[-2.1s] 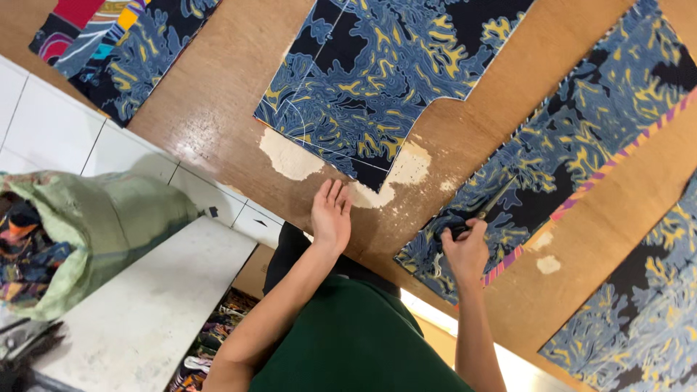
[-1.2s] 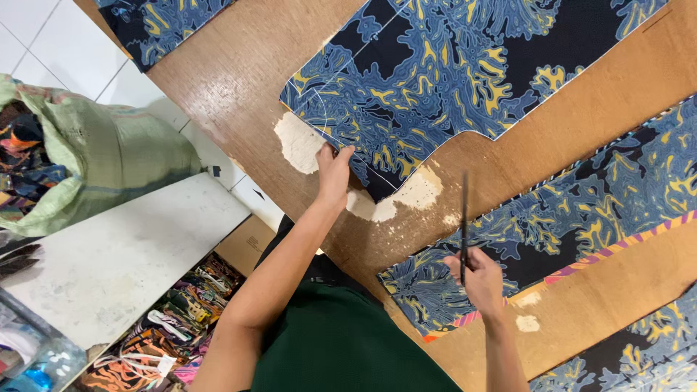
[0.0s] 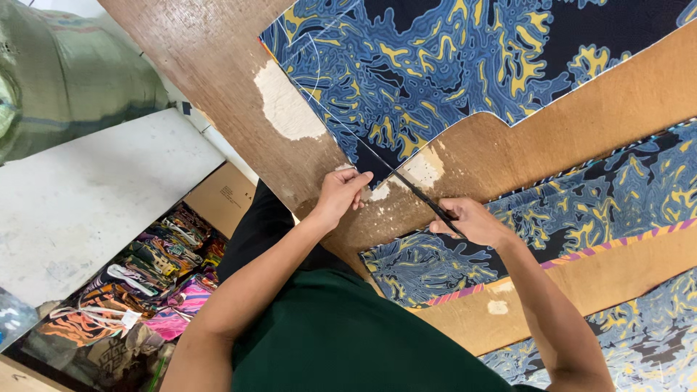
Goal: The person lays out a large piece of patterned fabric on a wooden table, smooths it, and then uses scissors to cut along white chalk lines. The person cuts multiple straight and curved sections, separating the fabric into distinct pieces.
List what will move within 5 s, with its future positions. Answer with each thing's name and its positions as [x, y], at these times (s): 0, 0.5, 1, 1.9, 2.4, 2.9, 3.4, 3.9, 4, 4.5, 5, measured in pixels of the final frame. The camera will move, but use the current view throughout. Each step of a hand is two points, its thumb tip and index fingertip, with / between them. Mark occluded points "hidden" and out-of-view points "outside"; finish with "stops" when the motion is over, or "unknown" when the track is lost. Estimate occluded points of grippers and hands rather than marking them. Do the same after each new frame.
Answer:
black tailor's scissors: [429, 203] [427, 203] [410, 191] [382, 169] [376, 160] [325, 149] [282, 141] [277, 110] [279, 109] [280, 115] [281, 115]
blue and yellow patterned fabric panel: [452, 60] [452, 60] [452, 60] [452, 60] [452, 60] [452, 60] [452, 60] [452, 60] outside outside outside
tapered dark blue fabric scrap: hidden hidden hidden [364, 170] [330, 151] [145, 5] outside [233, 19] stops
left hand: [370, 175]/[362, 191] [373, 182]/[366, 197] [375, 185]/[368, 200] [376, 187]/[368, 203] [333, 172]/[327, 180] [229, 43]/[224, 8] [240, 32]/[240, 21] outside outside outside [270, 31]/outside
right hand: [429, 228]/[442, 229] [431, 231]/[444, 233] [412, 218]/[428, 221] [379, 189]/[394, 197] [371, 185]/[382, 188] [310, 176]/[322, 185] [262, 164]/[268, 166] [256, 130]/[258, 142] stops

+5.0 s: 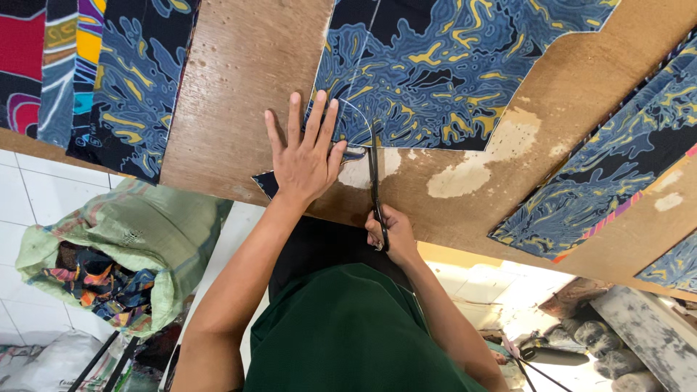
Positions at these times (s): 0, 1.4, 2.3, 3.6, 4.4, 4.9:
black tailor's scissors: [377, 194] [399, 178] [416, 155] [332, 173] [327, 155] [331, 153]
left hand: [342, 140]/[333, 102] [346, 167]/[345, 136] [347, 171]/[349, 140] [331, 97]/[326, 107] [326, 97]/[319, 110] [329, 99]/[323, 112]
right hand: [366, 220]/[370, 223] [399, 209]/[412, 211] [420, 188]/[438, 188] [318, 214]/[316, 217] [305, 175]/[300, 190] [309, 178]/[307, 193]

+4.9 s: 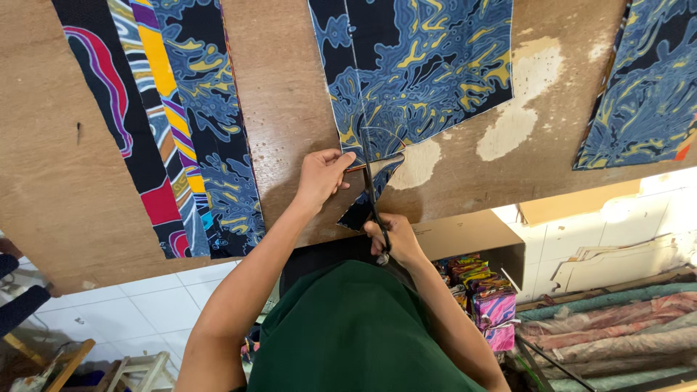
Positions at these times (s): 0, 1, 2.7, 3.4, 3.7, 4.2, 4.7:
black tailor's scissors: [372, 199] [406, 151] hidden [629, 12] outside stops
blue and yellow patterned fabric panel: [416, 65] [416, 65] [416, 65] [416, 65] [416, 65] outside outside
left hand: [352, 154]/[353, 167] [350, 164]/[354, 170] [329, 318]/[323, 308] [379, 168]/[377, 154] [382, 104]/[384, 79] [406, 98]/[413, 91] [360, 65]/[356, 59]
right hand: [367, 226]/[373, 237] [427, 175]/[451, 162] [559, 176]/[553, 181] [581, 52]/[624, 51] [577, 63]/[589, 49] [556, 63]/[553, 53] [536, 20]/[536, 17]

